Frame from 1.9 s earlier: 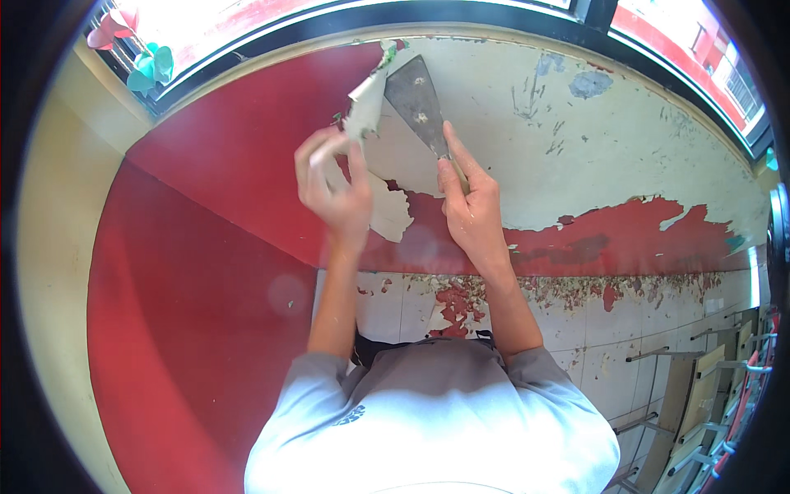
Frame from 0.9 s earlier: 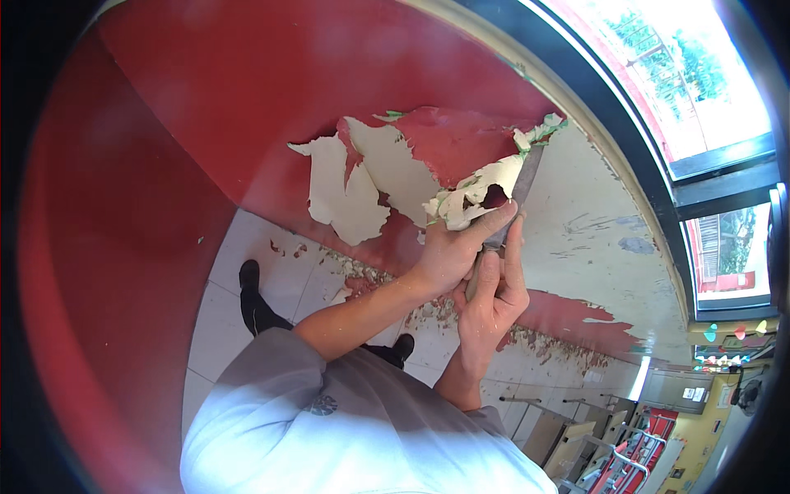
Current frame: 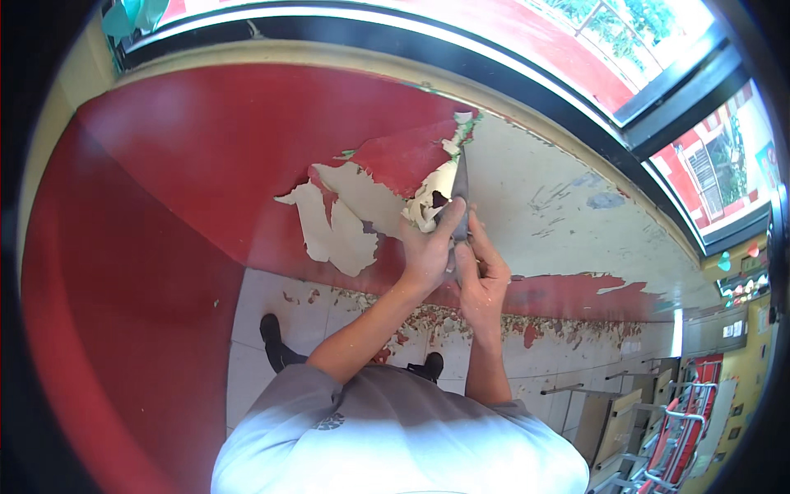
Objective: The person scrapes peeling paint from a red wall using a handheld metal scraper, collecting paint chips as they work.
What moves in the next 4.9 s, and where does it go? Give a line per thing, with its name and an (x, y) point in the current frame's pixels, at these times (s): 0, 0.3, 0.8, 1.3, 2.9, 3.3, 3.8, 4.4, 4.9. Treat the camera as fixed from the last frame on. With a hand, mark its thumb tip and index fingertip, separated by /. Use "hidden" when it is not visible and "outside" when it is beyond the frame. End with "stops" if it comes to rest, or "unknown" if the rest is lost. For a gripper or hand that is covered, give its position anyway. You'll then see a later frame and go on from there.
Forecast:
metal paint scraper: (460, 201) (472, 190) (494, 186) (491, 172) (524, 171) (531, 167) (536, 169) (535, 177) (529, 180)
left hand: (461, 202)/(460, 197) (477, 194)/(483, 200) (493, 183)/(519, 184) (493, 172)/(525, 175) (491, 142)/(515, 147) (485, 140)/(522, 148) (488, 142)/(525, 147) (489, 141)/(521, 148) (485, 149)/(515, 156)
right hand: (464, 252)/(475, 217) (484, 261)/(493, 228) (507, 255)/(512, 224) (519, 252)/(522, 219) (541, 238)/(545, 198) (562, 239)/(565, 195) (566, 240)/(561, 199) (563, 246)/(560, 205) (556, 249)/(553, 209)

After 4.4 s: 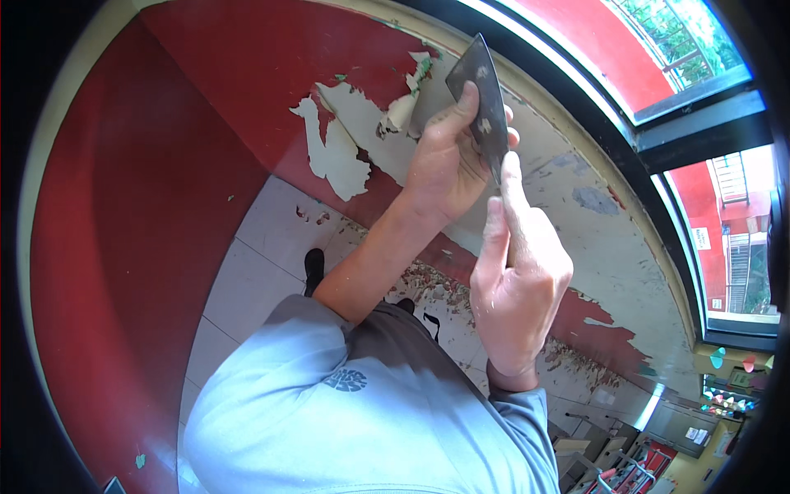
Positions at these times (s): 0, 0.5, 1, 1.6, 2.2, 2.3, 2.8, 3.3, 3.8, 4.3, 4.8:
metal paint scraper: (489, 125) (483, 127) (475, 124) (456, 125) (457, 118) (445, 103) (448, 120) (467, 119) (464, 123) (478, 132) (463, 120)
large peeling paint flap: (402, 109) (402, 109) (402, 109) (402, 109) (402, 109) (402, 109) (390, 111) (397, 113) (397, 110) (398, 110) (356, 99)
left hand: (451, 81)/(487, 96) (448, 88)/(482, 103) (441, 84)/(473, 91) (426, 81)/(458, 98) (426, 85)/(456, 96) (425, 79)/(456, 92) (438, 108)/(468, 120) (452, 102)/(484, 118) (445, 102)/(473, 114) (460, 115)/(485, 117) (445, 106)/(474, 121)
right hand: (500, 209)/(508, 161) (493, 210)/(501, 164) (484, 198)/(494, 152) (474, 200)/(485, 143) (473, 189)/(476, 141) (471, 177)/(475, 131) (463, 179)/(467, 132) (484, 180)/(491, 135) (475, 192)/(490, 148) (492, 206)/(506, 163) (480, 194)/(493, 152)

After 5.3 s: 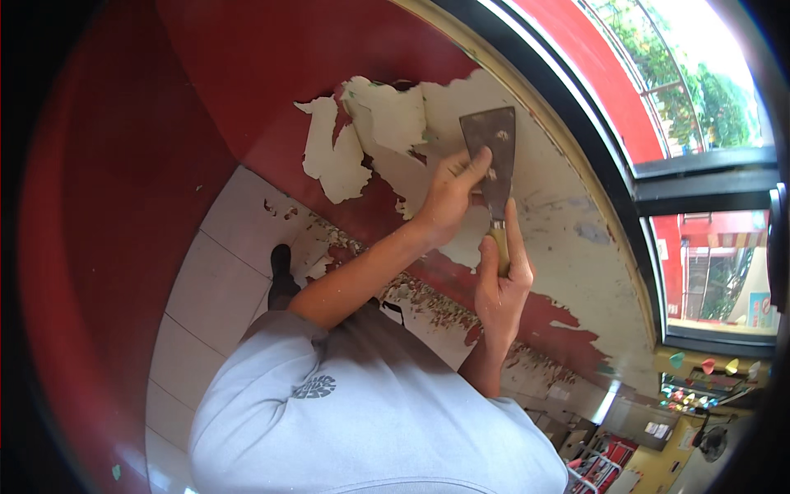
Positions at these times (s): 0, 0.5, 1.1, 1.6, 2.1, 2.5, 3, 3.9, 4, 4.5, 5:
metal paint scraper: (494, 172) (477, 172) (481, 241) (511, 252) (522, 269) (590, 247) (590, 226) (566, 204) (548, 180) (476, 180) (480, 179)
left hand: (485, 149)/(500, 166) (470, 163)/(488, 170) (452, 272)/(458, 254) (475, 261)/(480, 242) (542, 193)/(554, 185) (549, 237)/(549, 229) (575, 193)/(580, 210) (540, 167)/(551, 188) (515, 142)/(531, 162) (459, 142)/(475, 154) (469, 142)/(490, 153)
right hand: (488, 243)/(505, 207) (475, 242)/(492, 209) (488, 290)/(500, 267) (509, 297)/(525, 279) (518, 310)/(534, 293) (589, 296)/(603, 271) (607, 278)/(612, 251) (589, 259)/(589, 229) (575, 240)/(574, 207) (477, 235)/(498, 199) (476, 237)/(484, 200)

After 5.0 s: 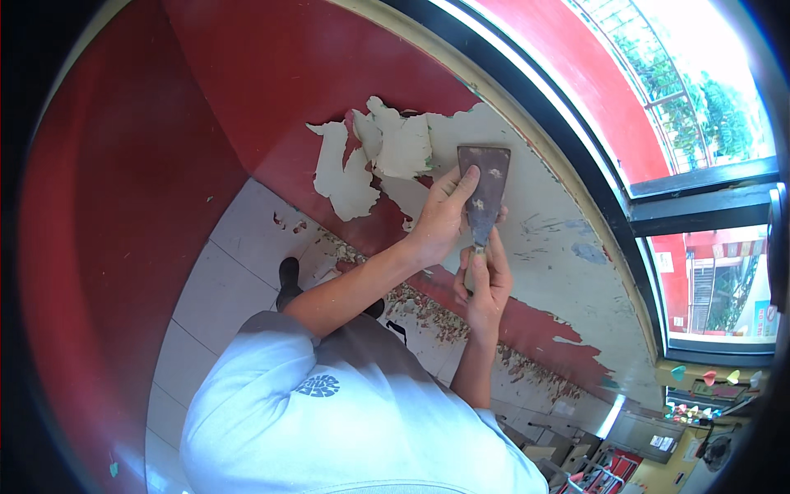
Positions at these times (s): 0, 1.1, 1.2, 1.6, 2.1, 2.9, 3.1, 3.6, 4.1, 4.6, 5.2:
metal paint scraper: (481, 201) (464, 152) (473, 184) (471, 175) (476, 178) (494, 178) (498, 184) (503, 170) (507, 163) (498, 181) (502, 177)
left hand: (471, 167)/(491, 176) (453, 127)/(477, 136) (462, 147)/(485, 157) (462, 145)/(484, 156) (467, 140)/(489, 158) (485, 141)/(508, 158) (488, 137)/(509, 157) (492, 132)/(517, 149) (491, 120)/(516, 139) (484, 140)/(507, 156) (492, 135)/(514, 153)
right hand: (478, 256)/(486, 221) (463, 219)/(479, 183) (467, 236)/(484, 200) (465, 235)/(480, 201) (470, 238)/(481, 205) (485, 242)/(496, 207) (491, 239)/(502, 204) (501, 240)/(509, 202) (512, 231)/(515, 191) (498, 244)/(508, 205) (500, 241)/(508, 204)

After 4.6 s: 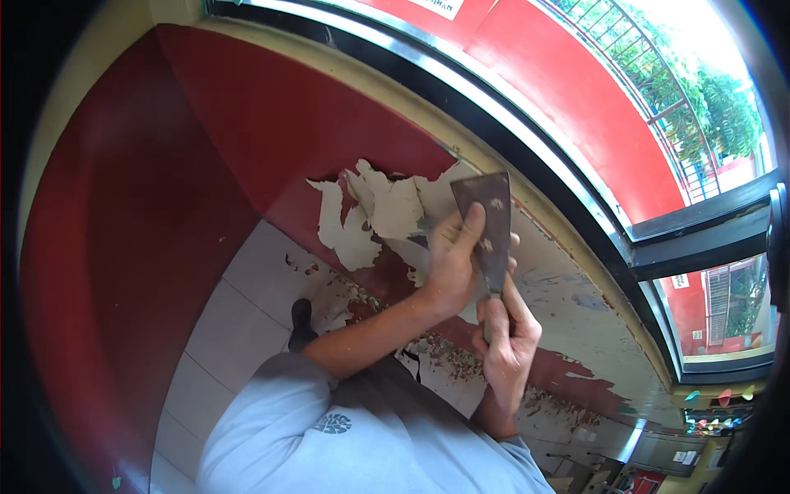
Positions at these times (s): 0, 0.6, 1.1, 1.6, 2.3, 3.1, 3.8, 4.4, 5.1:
metal paint scraper: (490, 242) (493, 238) (491, 242) (477, 228) (490, 229) (473, 240) (467, 231) (454, 231) (461, 235)
left hand: (473, 201)/(499, 215) (479, 197)/(504, 212) (474, 188)/(502, 210) (457, 186)/(484, 208) (469, 180)/(500, 205) (458, 215)/(480, 231) (450, 210)/(474, 227) (441, 208)/(464, 225) (444, 212)/(465, 227)
right hand: (491, 305)/(502, 264) (492, 303)/(501, 264) (491, 297)/(497, 259) (474, 301)/(482, 262) (484, 297)/(493, 260) (470, 295)/(476, 260) (468, 290)/(474, 256) (459, 292)/(466, 257) (462, 287)/(466, 255)

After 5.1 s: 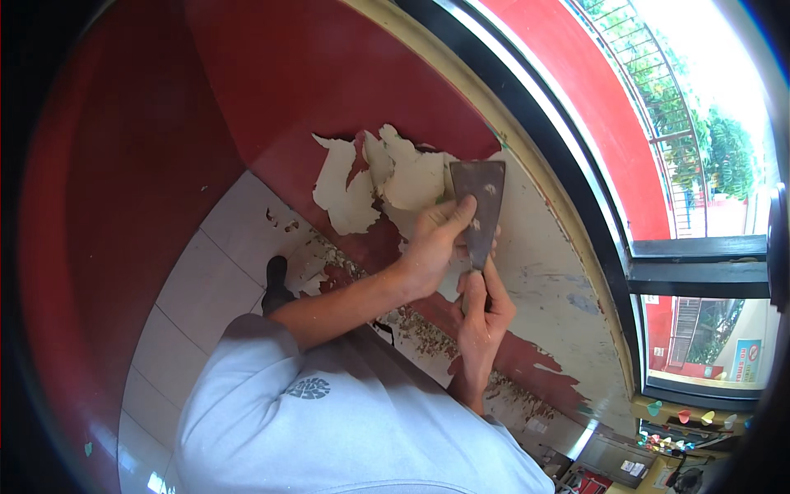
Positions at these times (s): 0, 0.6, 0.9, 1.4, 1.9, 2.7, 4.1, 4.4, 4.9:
metal paint scraper: (479, 220) (480, 214) (475, 211) (470, 223) (487, 250) (462, 236) (457, 211) (470, 213) (481, 233)
large peeling paint flap: (411, 173) (411, 173) (411, 173) (411, 173) (411, 173) (408, 178) (379, 139) (374, 133) (392, 167)
left hand: (467, 194)/(483, 213) (469, 189)/(488, 210) (462, 187)/(483, 206) (451, 192)/(473, 211) (401, 228)/(396, 220) (401, 214)/(379, 187) (345, 181)/(332, 169) (338, 170)/(327, 154) (330, 203)/(315, 171)
right hand: (471, 272)/(479, 240) (479, 283)/(491, 248) (474, 285)/(492, 249) (470, 291)/(488, 255) (485, 305)/(497, 277) (462, 285)/(472, 258) (446, 267)/(460, 238) (463, 265)/(474, 236) (475, 288)/(485, 258)

